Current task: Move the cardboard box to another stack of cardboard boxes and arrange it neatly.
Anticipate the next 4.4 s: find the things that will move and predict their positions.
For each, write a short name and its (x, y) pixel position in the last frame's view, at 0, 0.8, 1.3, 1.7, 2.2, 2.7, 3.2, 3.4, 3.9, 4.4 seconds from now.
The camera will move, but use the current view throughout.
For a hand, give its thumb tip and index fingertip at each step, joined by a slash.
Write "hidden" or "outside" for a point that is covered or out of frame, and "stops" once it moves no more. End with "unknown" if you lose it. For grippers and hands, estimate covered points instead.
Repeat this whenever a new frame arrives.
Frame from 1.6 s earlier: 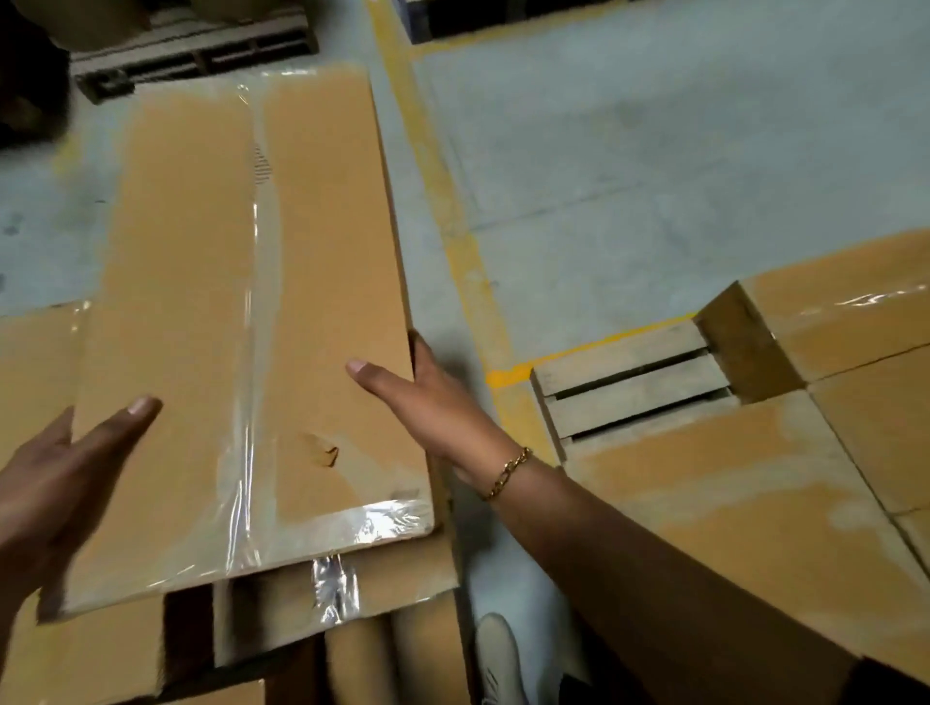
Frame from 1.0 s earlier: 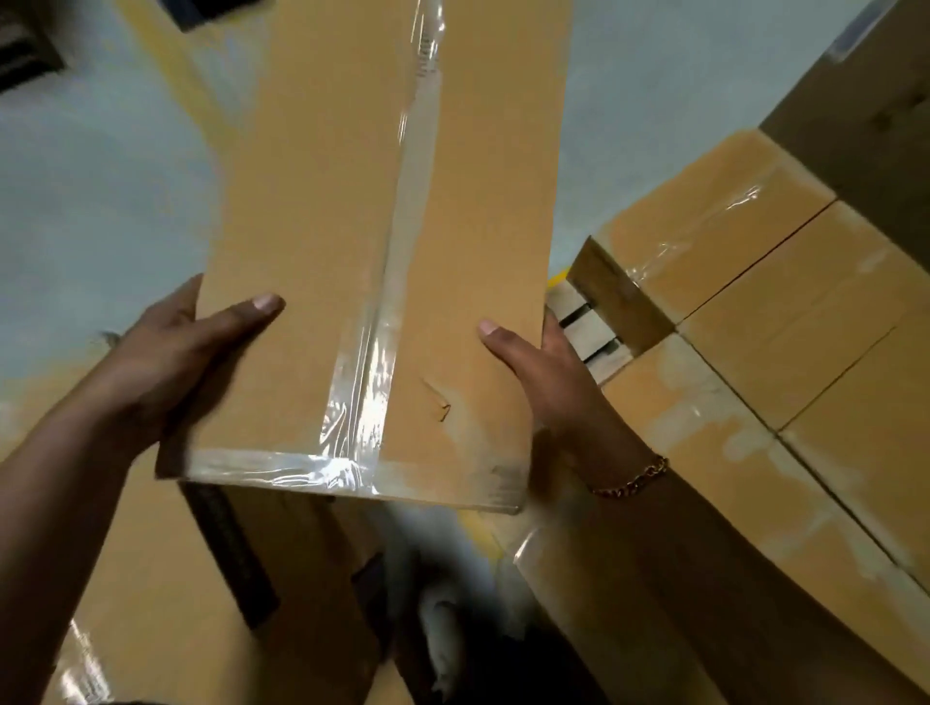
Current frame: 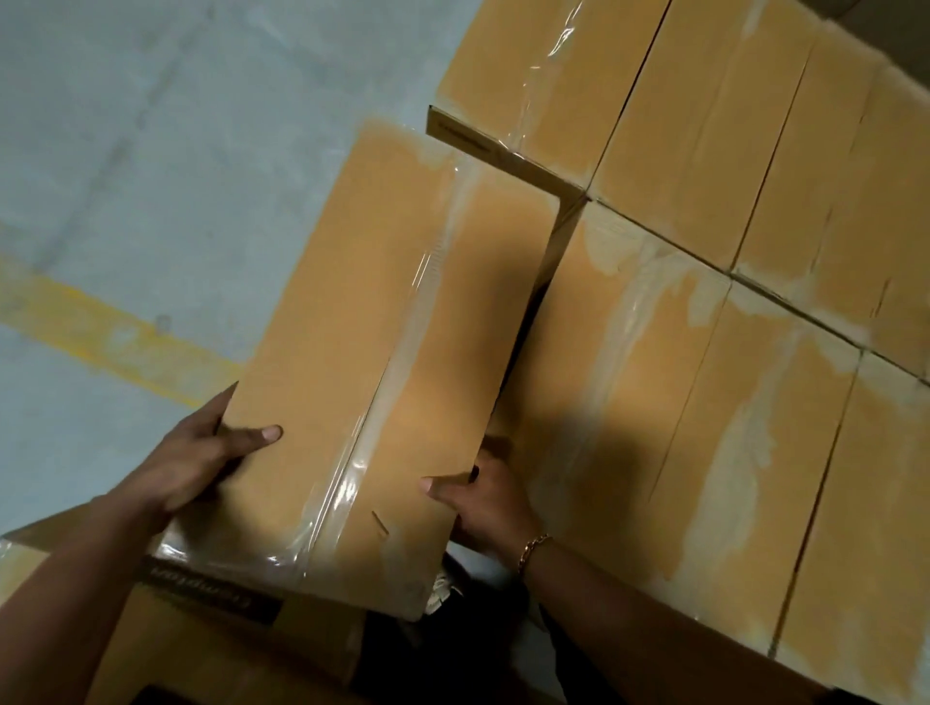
taped cardboard box with a small gouge: (385, 363) (422, 327) (435, 316) (440, 305) (435, 322) (430, 329) (431, 326) (431, 325) (431, 326) (418, 328)
left hand: (287, 443)/(281, 395) (325, 378)/(330, 342) (337, 370)/(332, 333) (276, 393)/(252, 405) (276, 420)/(271, 428) (274, 419)/(268, 427) (277, 419)/(269, 426) (277, 421)/(269, 426) (278, 419)/(270, 426) (306, 439)/(293, 444)
right hand: (416, 486)/(438, 466) (444, 431)/(489, 447) (456, 404)/(504, 429) (479, 363)/(515, 306) (474, 371)/(512, 296) (466, 374)/(510, 298) (466, 371)/(507, 295) (470, 369)/(507, 295) (473, 366)/(506, 295) (479, 361)/(502, 314)

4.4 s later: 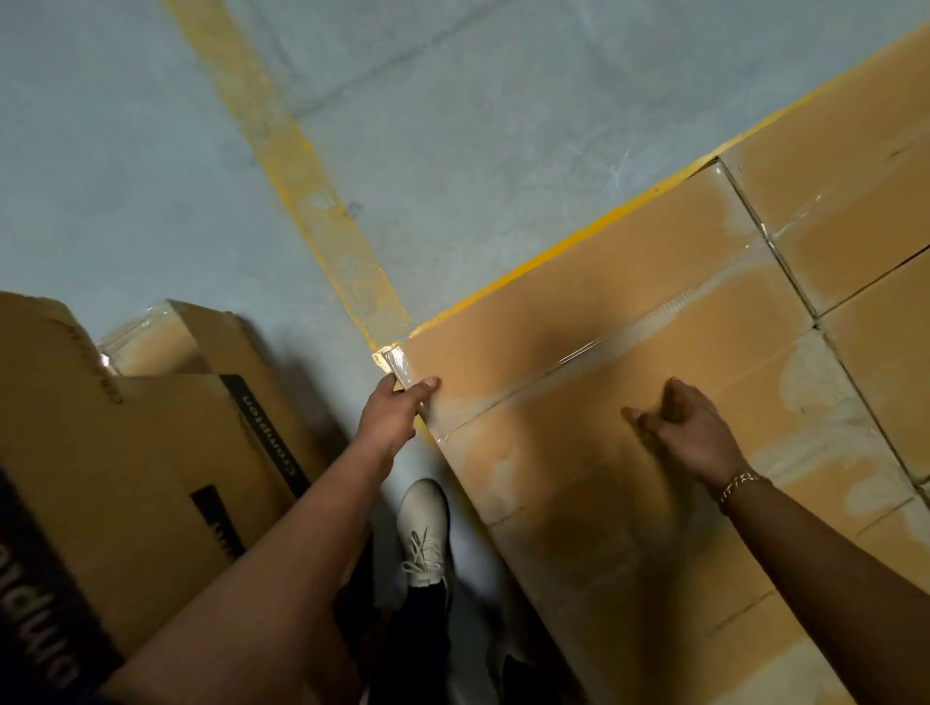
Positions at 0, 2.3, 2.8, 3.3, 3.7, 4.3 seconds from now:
taped cardboard box with a torn end: hidden (549, 630) outside outside outside outside
left hand: (436, 379)/(416, 374) outside outside/(789, 542) outside/(856, 269) outside outside
right hand: (627, 410)/(667, 381) outside/(738, 681) outside outside outside outside

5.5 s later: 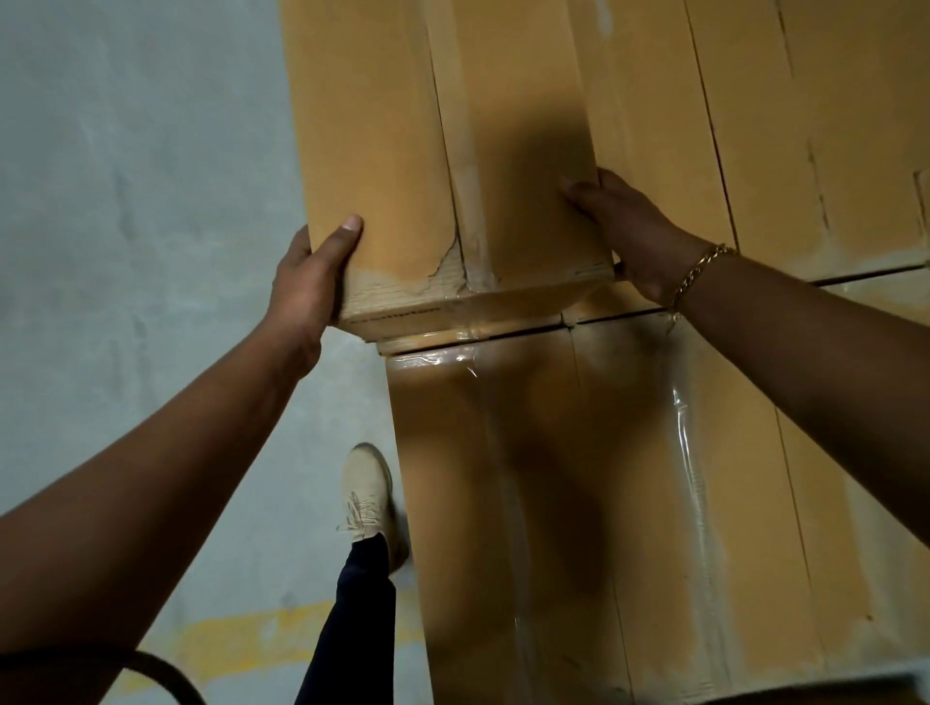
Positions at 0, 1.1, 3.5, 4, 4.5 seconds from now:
taped cardboard box with a torn end: (443, 116) (468, 77) (380, 106) (386, 109) (388, 114)
left hand: (354, 216)/(348, 220) (358, 251)/(349, 267) (340, 272)/(385, 281) (348, 279)/(381, 280) (350, 282)/(387, 289)
right hand: (567, 187)/(560, 181) (569, 244)/(568, 222) unknown

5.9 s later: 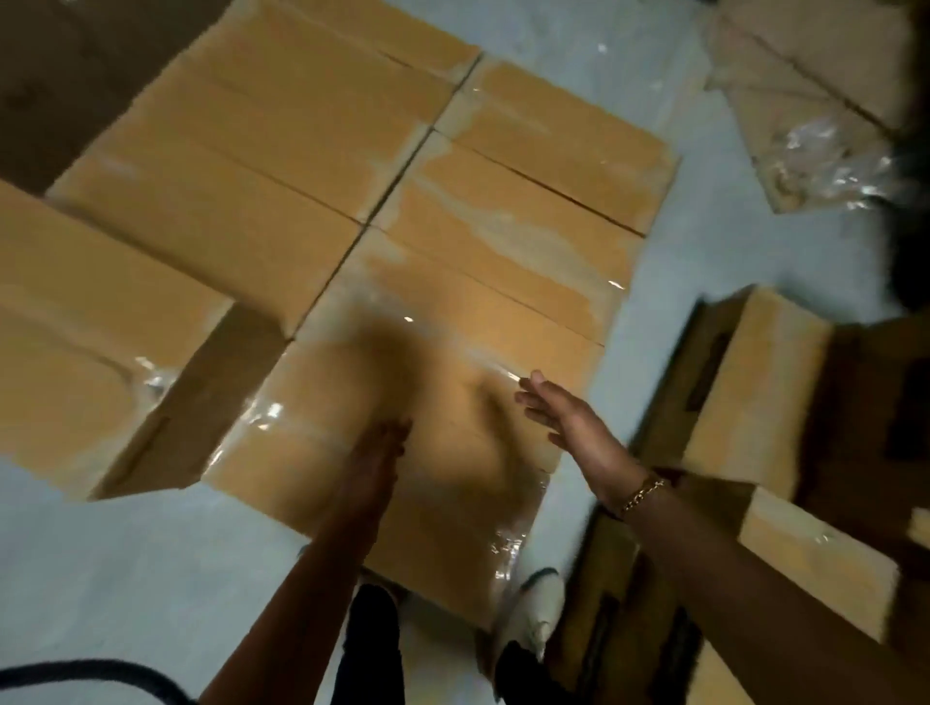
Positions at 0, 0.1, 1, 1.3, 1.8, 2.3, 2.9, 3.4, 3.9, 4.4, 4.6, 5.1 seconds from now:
taped cardboard box with a creased top: (792, 596) (792, 596) (821, 704) (791, 682) (877, 693) (817, 425) (333, 199) (288, 195) (273, 190) (268, 188) (234, 175) (192, 155)
left hand: (406, 420)/(416, 423) (505, 433)/(501, 432) outside/(699, 682) outside outside/(739, 621) (705, 472)/(658, 400) (330, 297)/(262, 263) (309, 280)/(245, 275) (335, 309)/(298, 316) (375, 322)/(365, 329) (349, 310)/(322, 324) (320, 297)/(209, 276)
right hand: (531, 377)/(510, 385) (613, 417)/(595, 418) outside outside outside (848, 494)/(897, 459) (459, 237)/(458, 197) (377, 201)/(372, 169) (424, 226)/(414, 192) (423, 218)/(428, 217) (396, 208)/(418, 196) (375, 210)/(371, 162)

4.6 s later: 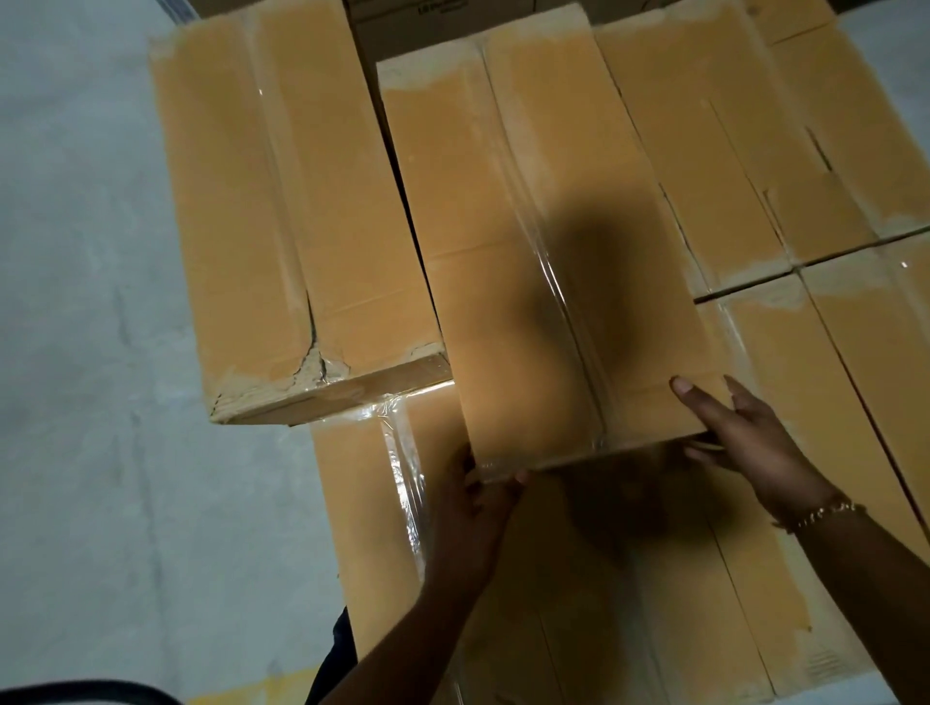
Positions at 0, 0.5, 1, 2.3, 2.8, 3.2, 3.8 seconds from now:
taped cardboard box with a creased top: (541, 247) (511, 212) (502, 191) (501, 141) (503, 144) (505, 144) (496, 154)
left hand: (527, 468)/(492, 435) (511, 431)/(434, 313) (498, 412)/(437, 312) (459, 350)/(428, 308) (458, 346)/(430, 310) (457, 344)/(430, 311) (459, 359)/(427, 298)
right hand: (679, 386)/(713, 369) (653, 377)/(698, 308) (642, 370)/(685, 299) (623, 309)/(654, 239) (621, 306)/(650, 236) (621, 304)/(649, 234) (615, 317)/(679, 246)

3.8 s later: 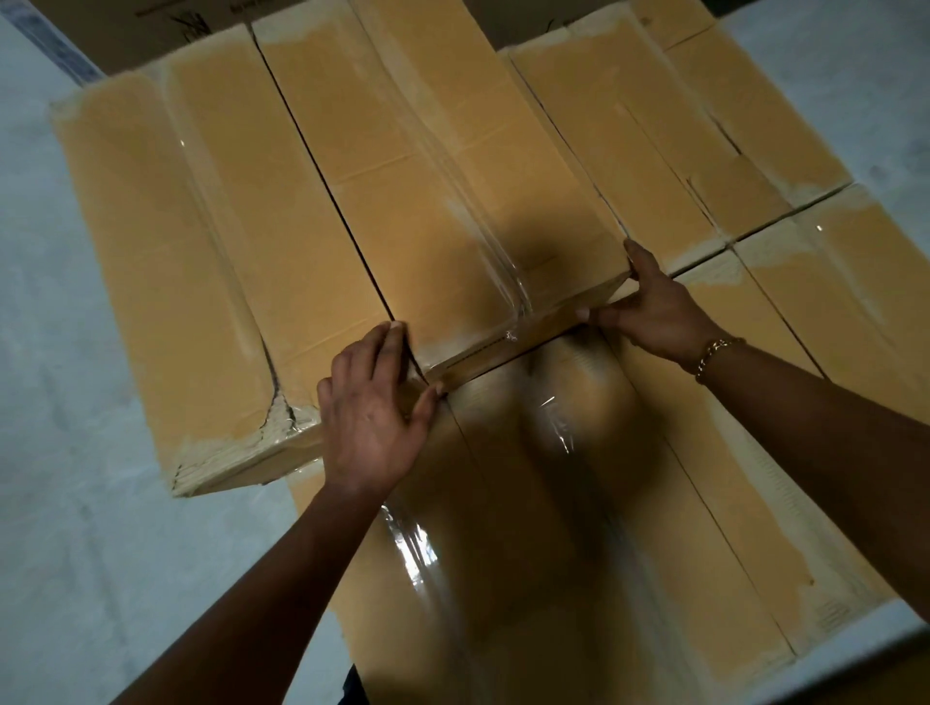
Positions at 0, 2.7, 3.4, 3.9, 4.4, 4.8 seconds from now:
taped cardboard box with a creased top: (439, 172) hidden (418, 169) stops
left hand: (433, 382)/(390, 326) outside outside (787, 637)/(743, 500) (880, 629)/(804, 511) (853, 650)/(799, 520)
right hand: (579, 314)/(624, 238) outside unknown

